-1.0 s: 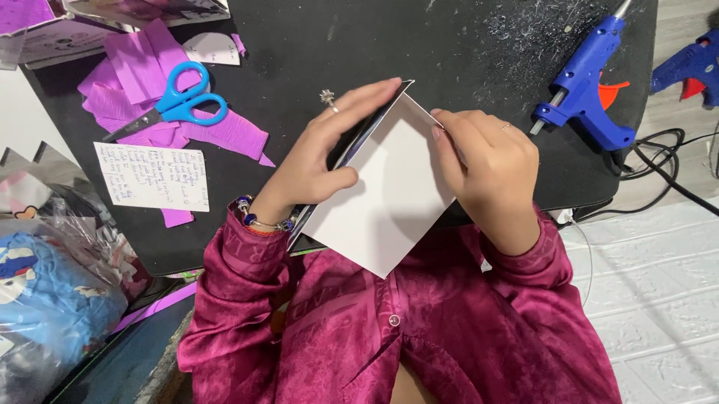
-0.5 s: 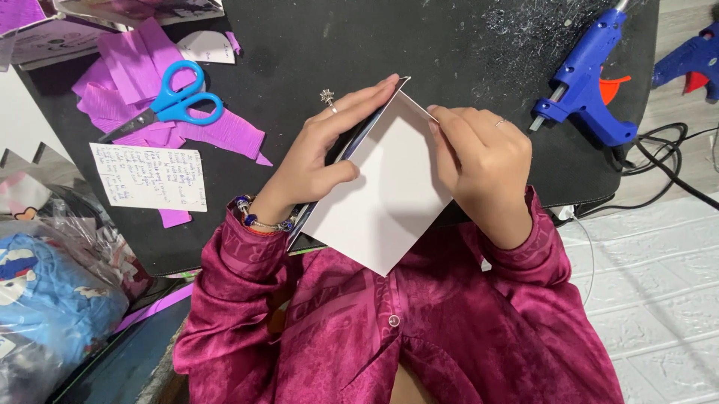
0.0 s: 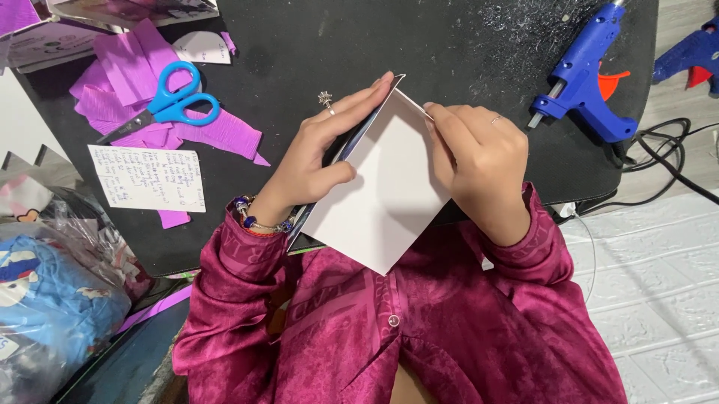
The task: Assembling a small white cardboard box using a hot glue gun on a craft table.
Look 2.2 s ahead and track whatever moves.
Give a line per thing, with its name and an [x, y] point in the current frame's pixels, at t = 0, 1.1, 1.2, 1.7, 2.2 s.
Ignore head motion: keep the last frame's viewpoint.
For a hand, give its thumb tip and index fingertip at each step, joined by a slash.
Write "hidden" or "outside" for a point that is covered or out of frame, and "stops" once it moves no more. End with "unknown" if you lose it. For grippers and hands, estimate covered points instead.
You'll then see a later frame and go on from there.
left hand: [349, 172]/[389, 91] [346, 173]/[389, 91] [345, 173]/[390, 91] [345, 177]/[376, 94] [342, 234]/[332, 144]
right hand: [432, 116]/[429, 109] [435, 116]/[428, 109] [435, 116]/[429, 109] [455, 137]/[451, 120] [453, 177]/[449, 166]

